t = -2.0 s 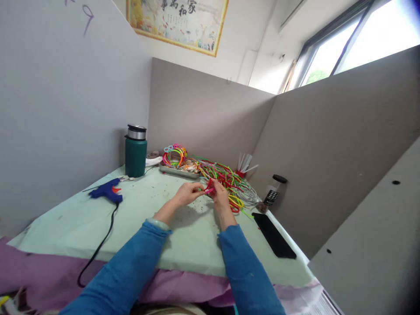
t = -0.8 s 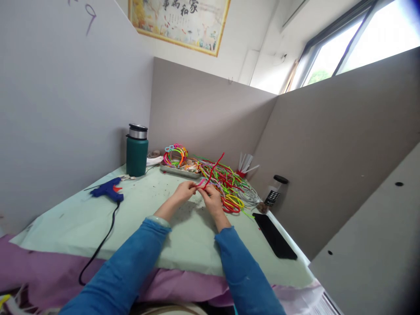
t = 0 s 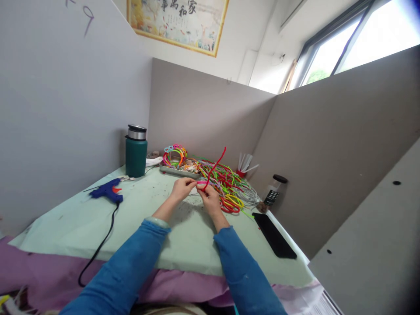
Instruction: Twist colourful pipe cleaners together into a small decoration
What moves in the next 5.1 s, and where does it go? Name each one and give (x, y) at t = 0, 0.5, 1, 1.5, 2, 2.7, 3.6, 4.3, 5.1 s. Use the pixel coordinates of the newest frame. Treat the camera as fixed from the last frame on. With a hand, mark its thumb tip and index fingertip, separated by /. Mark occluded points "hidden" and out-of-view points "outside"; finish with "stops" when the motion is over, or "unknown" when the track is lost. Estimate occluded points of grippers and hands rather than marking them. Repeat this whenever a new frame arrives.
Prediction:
left hand: (196, 182)/(196, 184) (199, 185)/(200, 187) (196, 187)/(199, 187) (199, 188)/(199, 186) (199, 187)/(200, 186) (201, 191)/(202, 186) (197, 183)/(197, 187) (196, 181)/(197, 181) (196, 186)/(199, 185)

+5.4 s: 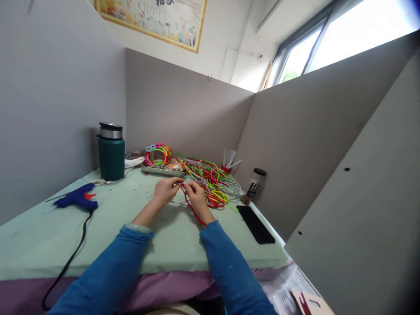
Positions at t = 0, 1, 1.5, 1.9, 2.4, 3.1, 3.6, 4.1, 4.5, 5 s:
red and pink pipe cleaner decoration on a thin hoop: (184, 187) (187, 181) (186, 182) (185, 181) (184, 179) (179, 181) (188, 185) (188, 186) (193, 195) (187, 194)
left hand: (180, 184)/(183, 182) (184, 186)/(186, 188) (183, 186)/(184, 192) (181, 183)/(184, 187) (180, 180)/(180, 181) (175, 176)/(177, 178) (181, 181)/(183, 182) (185, 182)/(185, 188) (188, 190)/(185, 193) (185, 190)/(180, 194)
right hand: (187, 185)/(184, 190) (188, 186)/(186, 184) (185, 187)/(185, 187) (190, 183)/(188, 181) (188, 184)/(187, 186) (184, 190)/(179, 185) (197, 179)/(190, 188) (183, 190)/(183, 190) (192, 185)/(191, 188) (185, 188)/(183, 190)

